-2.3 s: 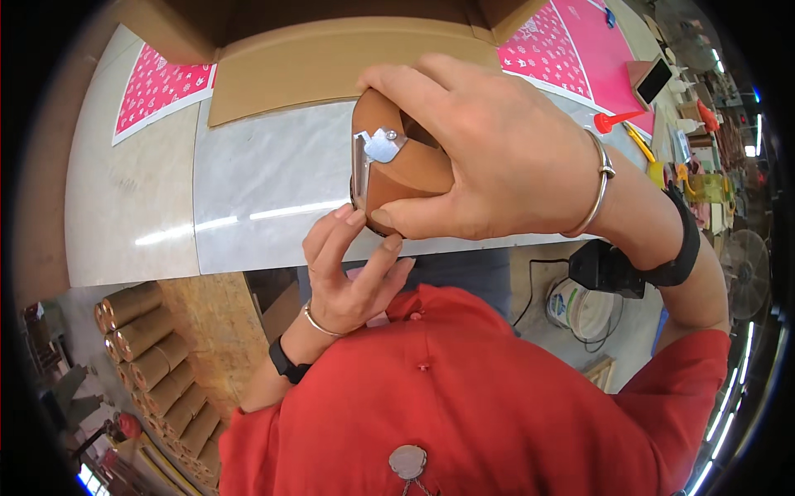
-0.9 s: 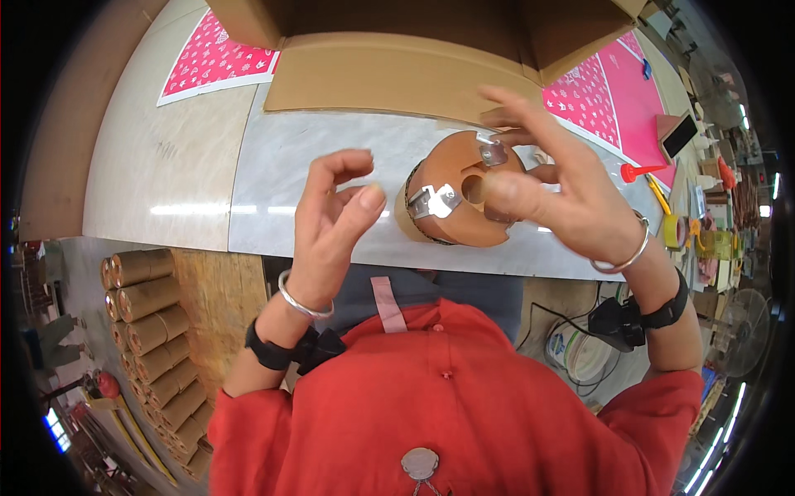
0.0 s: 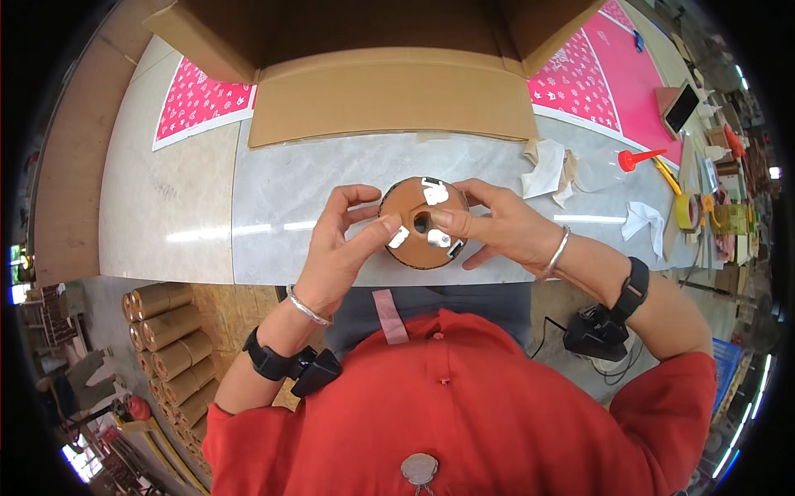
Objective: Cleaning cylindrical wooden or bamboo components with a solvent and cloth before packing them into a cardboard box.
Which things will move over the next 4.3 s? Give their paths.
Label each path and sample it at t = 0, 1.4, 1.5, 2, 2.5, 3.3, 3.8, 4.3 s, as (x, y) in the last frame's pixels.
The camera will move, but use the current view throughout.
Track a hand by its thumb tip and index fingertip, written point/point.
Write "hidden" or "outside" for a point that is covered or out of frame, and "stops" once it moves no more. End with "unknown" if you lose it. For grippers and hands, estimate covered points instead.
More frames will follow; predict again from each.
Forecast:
wooden cylinder with metal brackets: (422, 222) (284, 285) (232, 342) (244, 479) (230, 465) hidden hidden hidden
brown cardboard sleeve: (420, 224) (301, 292) (248, 334) (247, 467) (237, 457) hidden hidden hidden
left hand: (393, 221)/(378, 196) (334, 313)/(271, 281) (273, 353)/(236, 334) (242, 464)/(249, 480) (232, 452)/(237, 467) (160, 372)/(154, 359) outside outside
right hand: (434, 213)/(441, 202) (423, 251)/(410, 229) (420, 251)/(410, 232) (416, 253)/(415, 237) (437, 253)/(439, 232) (521, 241)/(519, 232) (593, 244)/(592, 237) (590, 246)/(592, 238)

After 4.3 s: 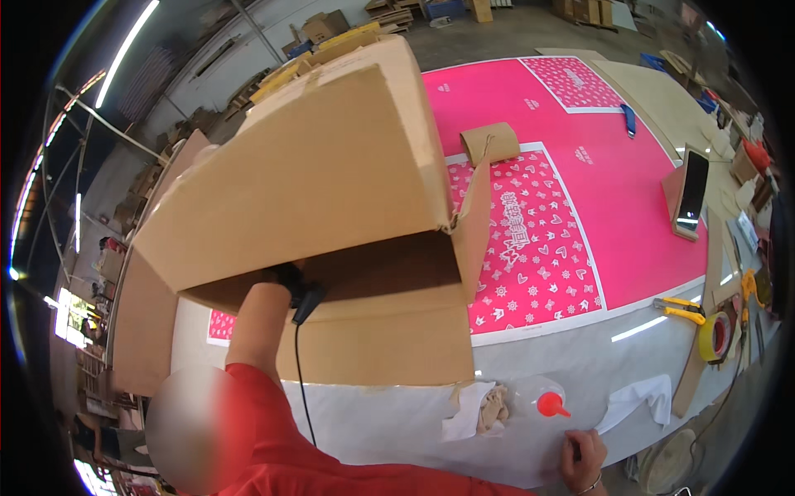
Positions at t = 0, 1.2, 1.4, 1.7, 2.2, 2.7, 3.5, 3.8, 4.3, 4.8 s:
wooden cylinder with metal brackets and green label: hidden hidden hidden hidden (307, 286) (366, 388) (358, 437) (358, 437) (358, 437) (364, 433)
brown cardboard sleeve: hidden hidden hidden hidden (332, 299) (359, 399) (337, 442) (287, 393) (295, 342) (294, 341)
wooden cylinder in cardboard sleeve: hidden hidden hidden hidden (357, 323) (330, 312) stops
stained white and tan cloth: (476, 410) (476, 410) (476, 410) (476, 410) (476, 410) (476, 410) (476, 410) (476, 410) (486, 389) (355, 409)
left hand: (356, 223)/(341, 217) (366, 237)/(354, 228) (351, 243)/(342, 233) (353, 228)/(344, 216) (355, 327)/(333, 279) (377, 427)/(356, 367) (314, 427)/(312, 429) (264, 374)/(266, 377) (279, 334)/(291, 354) (403, 445)/(377, 388)
right hand: (569, 441)/(571, 433) (569, 447)/(570, 439) (570, 448)/(572, 440) (571, 445)/(575, 435) (578, 427)/(577, 423) (514, 443)/(517, 435) (379, 438)/(400, 443) (392, 391)/(412, 386) (487, 391)/(496, 365) (378, 414)/(370, 402)

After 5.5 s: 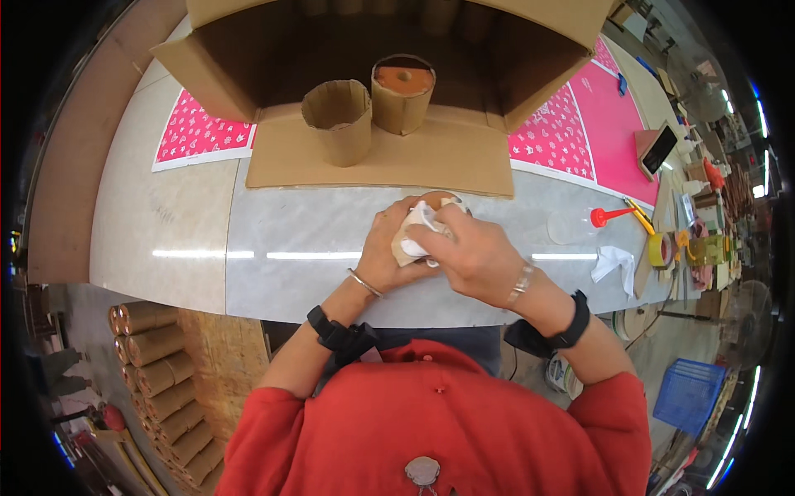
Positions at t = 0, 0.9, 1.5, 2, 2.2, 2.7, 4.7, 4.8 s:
wooden cylinder with metal brackets and green label: (429, 226) (421, 234) (430, 223) (424, 236) (435, 227) (426, 222) (444, 230) (443, 225)
stained white and tan cloth: (420, 233) (414, 216) (429, 243) (422, 211) (499, 204) (509, 231) (417, 250) (413, 246)
left hand: (440, 265)/(421, 200) (438, 267)/(420, 205) (440, 260)/(420, 200) (436, 267)/(420, 203) (440, 262)/(419, 196) (425, 255)/(387, 190) (426, 270)/(402, 220) (424, 263)/(404, 217)
right hand: (447, 254)/(424, 236) (444, 240)/(418, 210) (454, 264)/(422, 243) (444, 223)/(433, 201) (506, 214)/(500, 190) (517, 219)/(503, 206) (435, 245)/(437, 222) (420, 256)/(414, 231)

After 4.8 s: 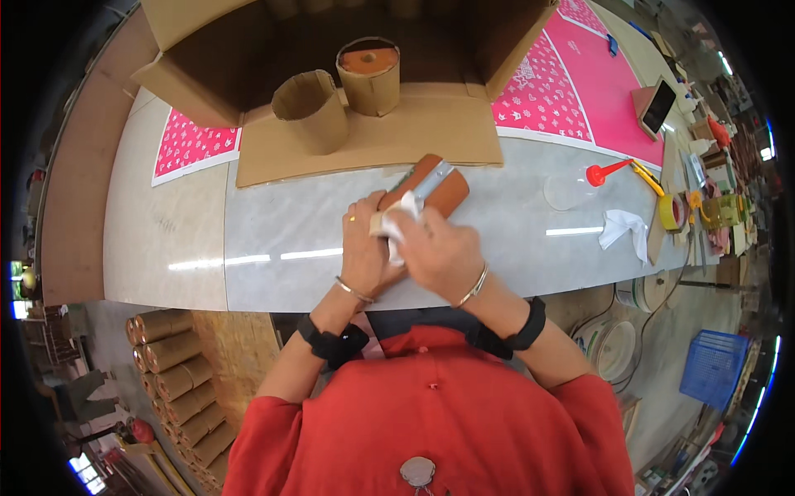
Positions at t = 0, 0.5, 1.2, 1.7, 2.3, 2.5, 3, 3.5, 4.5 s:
wooden cylinder with metal brackets and green label: (425, 198) (426, 208) (429, 210) (436, 198) (436, 203) (432, 204) (450, 205) (426, 214) (441, 226)
stained white and tan cloth: (397, 223) (448, 174) (456, 177) (430, 229) (459, 175) (455, 180) (412, 230) (454, 190) (476, 202)
left hand: (417, 242)/(391, 197) (429, 247)/(397, 194) (425, 249)/(396, 195) (425, 241)/(403, 194) (428, 242)/(406, 186) (434, 248)/(400, 190) (434, 254)/(411, 199) (426, 249)/(401, 195) (436, 269)/(407, 209)
right hand: (409, 234)/(399, 209) (441, 192)/(443, 171) (439, 198)/(442, 182) (421, 236)/(415, 215) (455, 177)/(459, 162) (452, 188)/(455, 169) (425, 220)/(435, 207) (454, 198)/(460, 176) (475, 203)/(483, 185)

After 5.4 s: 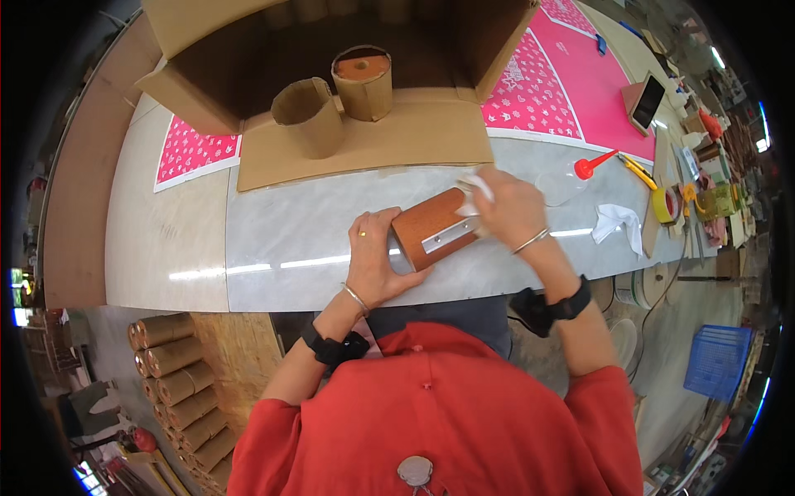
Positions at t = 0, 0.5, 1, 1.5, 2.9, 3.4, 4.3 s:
wooden cylinder with metal brackets and green label: (436, 228) (393, 215) (412, 212) stops
stained white and tan cloth: (473, 193) (460, 217) (387, 231) (380, 217) (433, 231) (416, 216) (431, 181)
left hand: (423, 268)/(393, 208) (414, 249)/(379, 180) (424, 255)/(392, 191) (425, 251)/(388, 187) (425, 246)/(395, 189) (426, 251)/(395, 187) (430, 250)/(397, 190)
right hand: (474, 195)/(478, 186) (454, 222)/(448, 200) (397, 242)/(388, 223) (392, 225)/(385, 201) (440, 245)/(433, 218) (424, 228)/(419, 209) (435, 178)/(439, 161)

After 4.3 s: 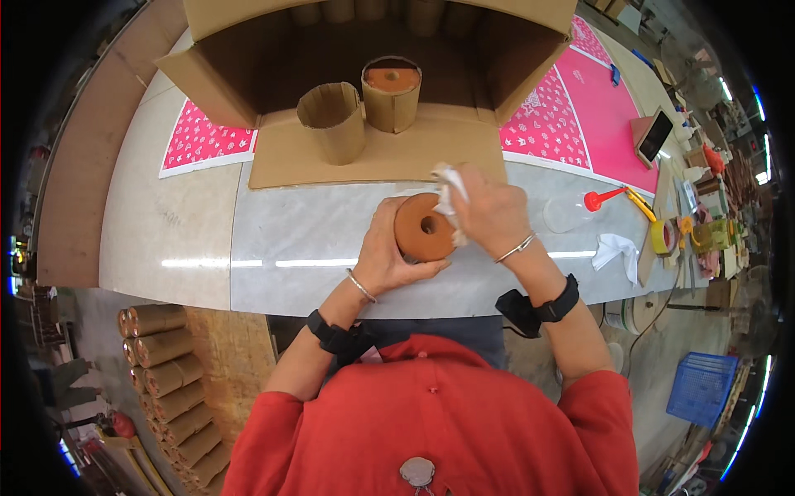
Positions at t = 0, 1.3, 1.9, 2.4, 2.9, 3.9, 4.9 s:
wooden cylinder with metal brackets and green label: (426, 227) (475, 232) (452, 248) (450, 252) (448, 252) (425, 246) (426, 243)
brown cardboard sleeve: (332, 123) (321, 130) (357, 226) (362, 239) (372, 246) (398, 247) (424, 249)
stained white and tan cloth: (450, 198) (520, 208) stops
left hand: (441, 265)/(414, 203) (328, 150)/(314, 134) (316, 220)/(328, 205) (326, 242)/(339, 229) (342, 256)/(351, 240) (393, 224)/(389, 209) (423, 235)/(402, 224)
right hand: (452, 195)/(458, 179) (510, 241)/(495, 216) (478, 258)/(475, 219) (468, 265)/(472, 221) (466, 261)/(465, 223) (414, 247)/(421, 184) (440, 232)/(438, 211)

